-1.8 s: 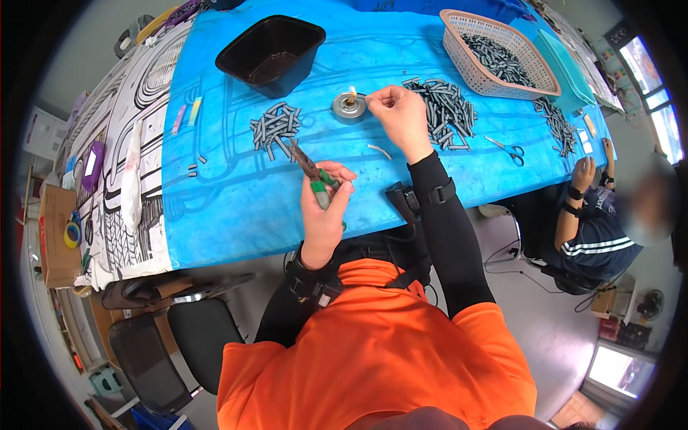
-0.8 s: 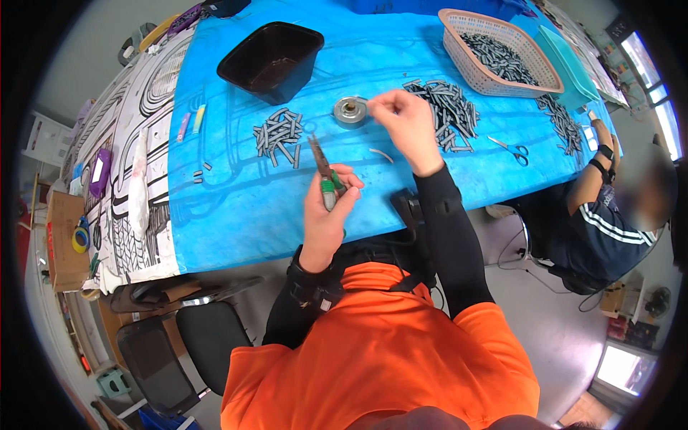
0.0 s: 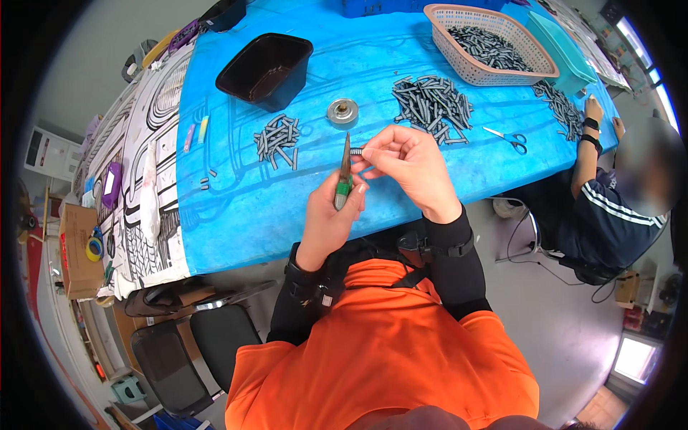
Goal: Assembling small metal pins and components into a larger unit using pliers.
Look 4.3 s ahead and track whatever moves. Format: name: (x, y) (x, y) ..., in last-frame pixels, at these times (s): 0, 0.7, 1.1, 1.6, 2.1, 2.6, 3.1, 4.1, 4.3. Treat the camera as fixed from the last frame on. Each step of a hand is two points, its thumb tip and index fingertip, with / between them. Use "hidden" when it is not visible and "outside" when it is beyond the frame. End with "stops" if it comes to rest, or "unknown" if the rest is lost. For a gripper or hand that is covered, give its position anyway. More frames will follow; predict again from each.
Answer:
green-handled needle-nose pliers: (344, 181) (315, 177) (309, 177) (305, 176) (298, 180) (294, 191) (296, 185) (301, 185) (308, 186)
small gray ribbed piece: (358, 152) (410, 140) hidden hidden hidden hidden hidden hidden hidden
left hand: (364, 187)/(362, 180) (341, 184)/(339, 170) (333, 181)/(329, 168) (325, 180)/(324, 168) (316, 185)/(318, 168) (312, 200)/(316, 181) (317, 194)/(318, 176) (321, 196)/(321, 178) (325, 194)/(324, 177)
right hand: (369, 149)/(368, 151) (418, 151)/(425, 143) (504, 59)/(509, 53) (490, 351)/(461, 345) (554, 374)/(517, 395) (406, 215)/(418, 178) (461, 158)/(504, 122) (434, 254)/(409, 204) (431, 219)/(459, 173)

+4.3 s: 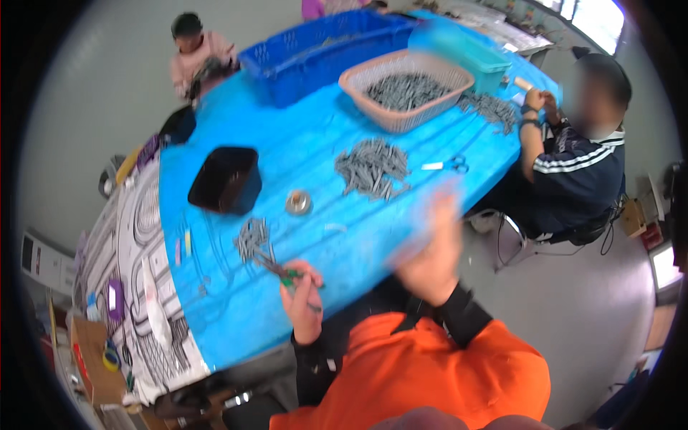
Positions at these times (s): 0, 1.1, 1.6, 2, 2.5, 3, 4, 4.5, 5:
green-handled needle-nose pliers: (286, 275) (282, 277) (269, 283) (274, 281) (293, 274) (272, 279) (278, 280) (287, 279) (285, 280)
small gray ribbed piece: hidden (401, 186) hidden hidden hidden hidden hidden (319, 266) (319, 266)
left hand: (303, 277)/(297, 263) (304, 280)/(297, 265) (295, 271)/(287, 268) (301, 272)/(289, 266) (317, 271)/(307, 263) (292, 271)/(289, 264) (303, 277)/(291, 269) (317, 272)/(303, 262) (315, 271)/(301, 262)
right hand: (396, 265)/(404, 217) (397, 187)/(401, 183) (309, 270)/(306, 267) (309, 275)/(308, 273) (326, 281)/(322, 276) (308, 275)/(310, 273) (313, 272)/(315, 274) (326, 266)/(326, 262) (324, 267)/(322, 265)

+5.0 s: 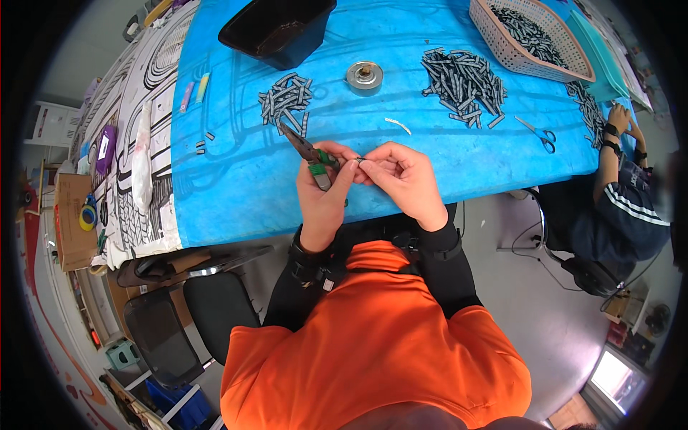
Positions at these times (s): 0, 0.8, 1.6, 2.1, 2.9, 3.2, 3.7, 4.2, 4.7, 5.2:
green-handled needle-nose pliers: (314, 159) (309, 157) (311, 150) (311, 153) (338, 154) (356, 161) (358, 160) (331, 147) (317, 152) (320, 149)
small gray ribbed piece: (360, 160) (358, 155) (388, 70) (378, 69) (384, 106) (380, 128) (385, 131) (399, 126) hidden hidden
left hand: (353, 163)/(342, 146) (348, 158)/(336, 144) (346, 155)/(338, 138) (346, 157)/(337, 140) (361, 170)/(360, 146) (373, 177)/(377, 155) (375, 171)/(379, 168) (363, 158)/(363, 147) (342, 166)/(347, 142) (343, 162)/(347, 141)
right hand: (366, 164)/(365, 161) (367, 159)/(365, 159) (397, 77)/(398, 78) (390, 75)/(390, 74) (396, 104)/(394, 106) (395, 128)/(393, 129) (398, 131)/(398, 133) (410, 133)/(411, 132) (535, 56)/(540, 53) (491, 125)/(491, 119)

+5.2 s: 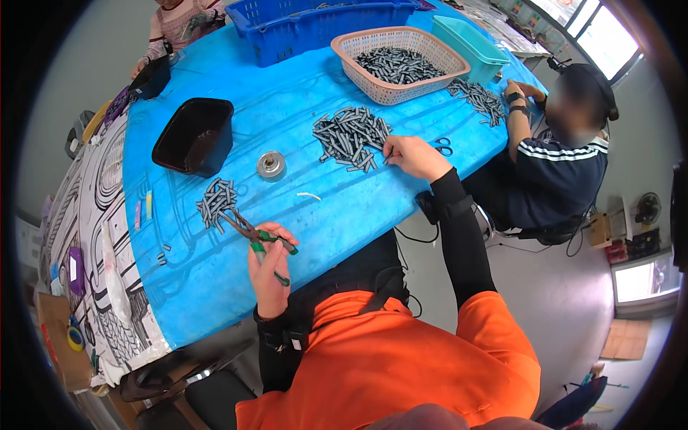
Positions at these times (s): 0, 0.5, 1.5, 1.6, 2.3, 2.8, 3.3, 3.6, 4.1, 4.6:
green-handled needle-nose pliers: (256, 238) (270, 233) (257, 240) (257, 240) (254, 241) (255, 240) (257, 240) (257, 240) (271, 236) (293, 236)
small gray ribbed piece: (386, 161) (308, 233) (298, 230) (297, 230) (293, 230) (299, 155) (284, 149) (283, 150) (297, 172) (301, 207)
left hand: (277, 243)/(275, 224) (295, 233)/(286, 219) (290, 233)/(276, 226) (290, 233)/(275, 226) (284, 231)/(271, 228) (283, 231)/(270, 225) (286, 233)/(271, 226) (285, 234)/(272, 226) (294, 236)/(285, 225) (312, 241)/(304, 218)
right hand: (392, 160)/(390, 155) (321, 235)/(322, 230) (302, 233)/(303, 225) (301, 231)/(302, 224) (300, 231)/(300, 229) (308, 159)/(311, 157) (294, 150)/(296, 150) (293, 151)/(295, 151) (310, 173)/(308, 171) (313, 206)/(312, 203)

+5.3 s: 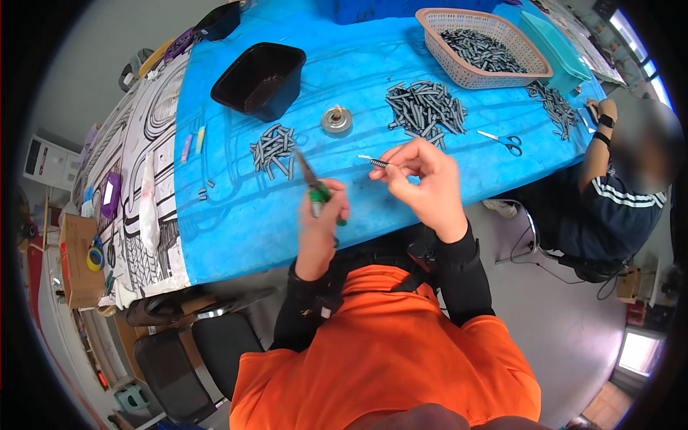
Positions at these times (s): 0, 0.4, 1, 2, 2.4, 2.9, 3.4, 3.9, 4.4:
green-handled needle-nose pliers: (317, 189) (302, 191) (293, 192) (297, 188) (296, 190) (298, 188) (295, 185) (292, 185) (289, 187)
small gray ribbed piece: (378, 163) (432, 148) hidden hidden hidden hidden hidden hidden hidden
left hand: (344, 194)/(344, 186) (327, 197)/(325, 185) (320, 195)/(315, 185) (317, 194)/(317, 183) (318, 195)/(314, 185) (316, 191)/(310, 180) (318, 189)/(313, 184) (312, 190)/(312, 190) (311, 192)/(310, 192)
right hand: (388, 168)/(391, 165) (442, 148)/(445, 145) (565, 160)/(561, 147) (518, 354)/(417, 352) (495, 351)/(401, 330) (471, 317)/(560, 388) (577, 192)/(533, 197) (420, 125)/(429, 110) (424, 128)/(427, 122)

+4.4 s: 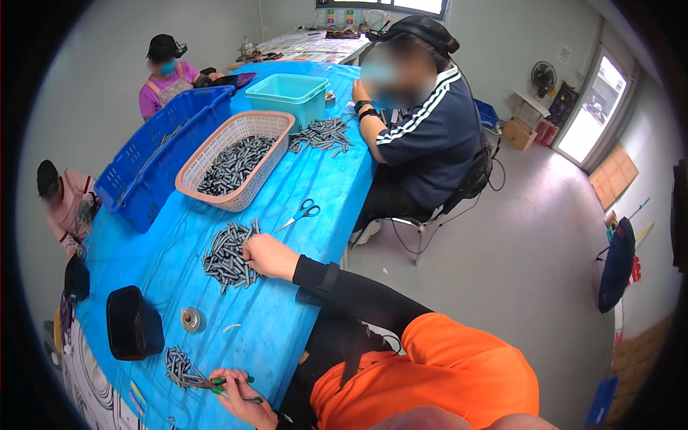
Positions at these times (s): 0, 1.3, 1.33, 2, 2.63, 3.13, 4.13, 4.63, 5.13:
green-handled needle-nose pliers: (213, 385) (217, 382) (218, 383) (219, 386) (230, 371) (220, 383) (216, 372) (219, 380) (214, 389)
small gray ribbed piece: hidden (262, 261) (260, 262) (261, 247) (259, 362) hidden hidden hidden hidden
left hand: (227, 377)/(229, 376) (236, 374)/(224, 368) (235, 375)/(224, 368) (235, 378)/(226, 370) (252, 363)/(242, 358) (236, 369)/(226, 368) (230, 361)/(223, 359) (233, 370)/(223, 369) (232, 375)/(223, 373)
right hand: (251, 262)/(248, 256) (252, 256)/(248, 259) (253, 256)/(248, 259) (261, 248)/(258, 241) (261, 363)/(257, 360) (408, 380)/(297, 401) (329, 253)/(285, 220) (407, 264)/(384, 342) (333, 408)/(330, 394)

